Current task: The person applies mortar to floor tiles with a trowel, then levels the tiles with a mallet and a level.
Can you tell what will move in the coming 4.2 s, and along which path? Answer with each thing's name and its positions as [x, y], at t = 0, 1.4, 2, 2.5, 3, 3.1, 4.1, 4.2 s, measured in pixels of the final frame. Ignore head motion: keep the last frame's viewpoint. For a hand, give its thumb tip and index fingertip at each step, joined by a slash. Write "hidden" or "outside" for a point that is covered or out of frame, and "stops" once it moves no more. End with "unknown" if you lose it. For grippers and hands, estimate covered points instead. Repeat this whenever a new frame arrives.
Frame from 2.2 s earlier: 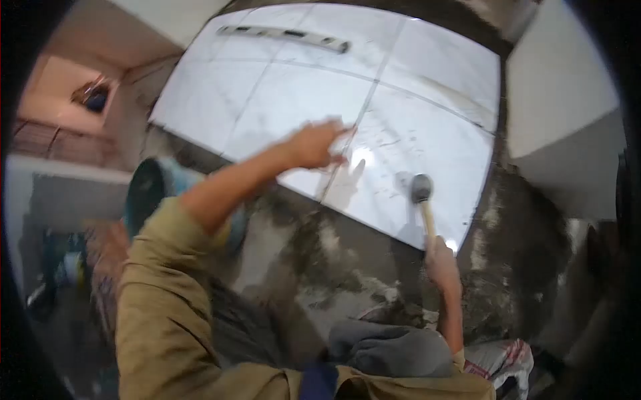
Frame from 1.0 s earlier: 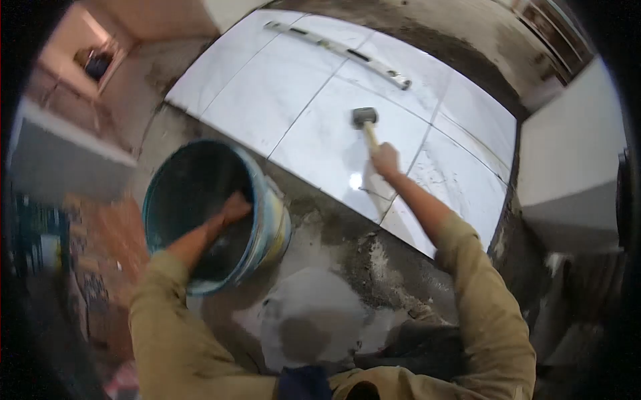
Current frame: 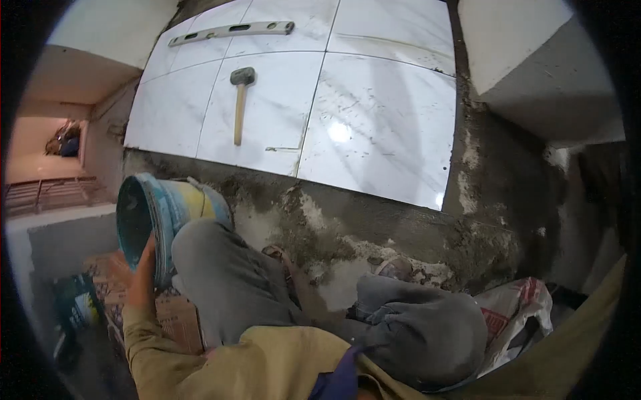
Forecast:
blue sponge: hidden [317, 45] [276, 146] [263, 124] [307, 73] [306, 55] [454, 80] [456, 89]
left hand: [179, 244]/[173, 240] [318, 33]/[316, 32] [273, 141]/[284, 130] [260, 131]/[265, 120] [302, 70]/[296, 60] [299, 54]/[296, 48] [453, 86]/[445, 77] [454, 94]/[449, 87]

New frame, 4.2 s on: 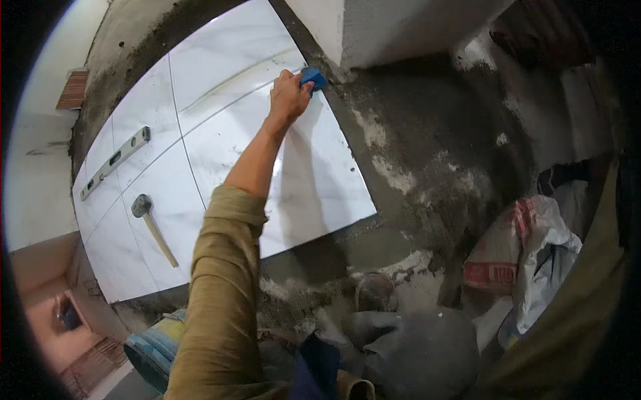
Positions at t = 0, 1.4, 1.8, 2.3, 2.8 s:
blue sponge: [312, 79] [228, 218] [236, 163] [231, 129] [240, 121]
left hand: [312, 87]/[305, 82] [220, 218]/[221, 203] [236, 177]/[232, 162] [230, 133]/[231, 124] [237, 120]/[225, 106]

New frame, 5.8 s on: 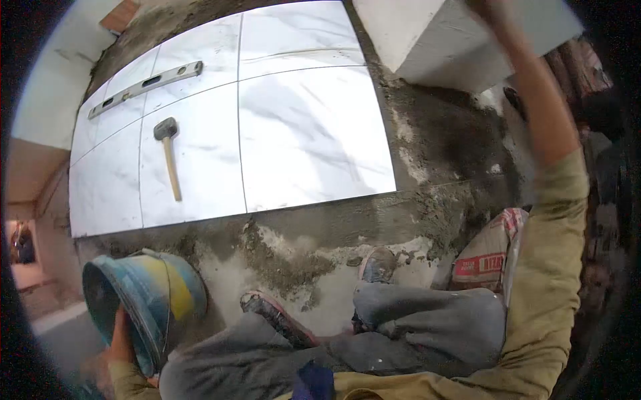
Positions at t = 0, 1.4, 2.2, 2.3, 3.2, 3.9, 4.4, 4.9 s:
long silver spirit level: [138, 88] [130, 93] [126, 93] [124, 92] [125, 129] [129, 39] [147, 112] [272, 67]
left hand: [139, 268]/[140, 279] [120, 331]/[117, 325] [127, 331]/[125, 324] [127, 332]/[125, 326] [106, 107]/[119, 116] [89, 51]/[99, 45] [126, 126]/[128, 101] [138, 131]/[135, 78]
right hand: outside [186, 83]/[186, 67] [169, 99]/[174, 103] [171, 100]/[176, 105] [295, 164]/[284, 135] [267, 162]/[267, 159] [352, 201]/[335, 149] [368, 176]/[373, 154]

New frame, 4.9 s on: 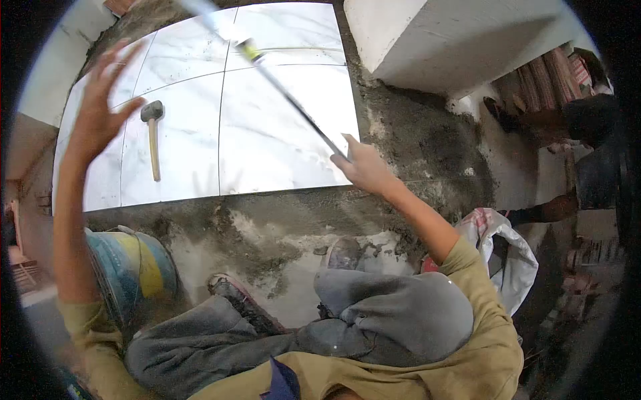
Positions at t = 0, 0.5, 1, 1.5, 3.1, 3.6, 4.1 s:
long silver spirit level: [255, 58] [347, 65] [344, 71] [343, 65] [343, 65] hidden hidden
left hand: [130, 100]/[136, 52] [77, 257]/[66, 242] [100, 272]/[91, 262] [107, 283]/[98, 277] [134, 291]/[123, 288] unknown
right hand: [334, 162]/[341, 142] [350, 136]/[356, 135] [346, 142]/[357, 144] [343, 137]/[354, 140] [342, 134]/[352, 135] unknown

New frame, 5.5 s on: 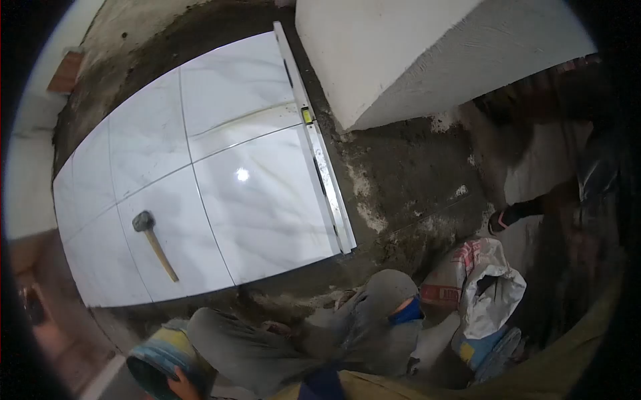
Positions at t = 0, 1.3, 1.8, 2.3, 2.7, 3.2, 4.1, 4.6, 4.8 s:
long silver spirit level: [309, 122] [309, 122] [309, 122] [308, 122] [222, 131] [145, 183] [97, 228] [106, 235] [106, 235]

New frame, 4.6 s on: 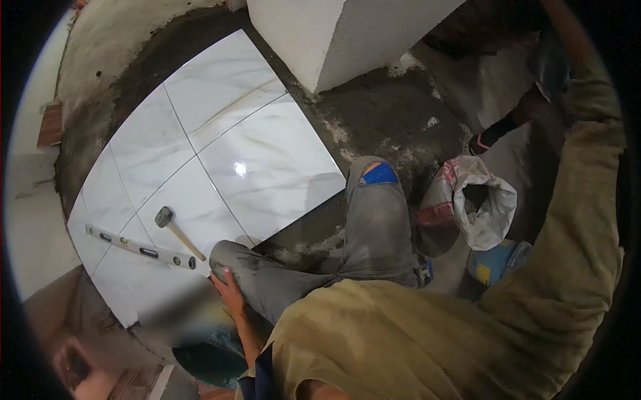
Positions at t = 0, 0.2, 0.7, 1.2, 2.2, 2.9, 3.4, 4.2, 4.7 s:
trowel with blue handle: hidden hidden hidden [423, 253] [416, 115] [413, 108] [400, 138] [378, 177] [375, 126]

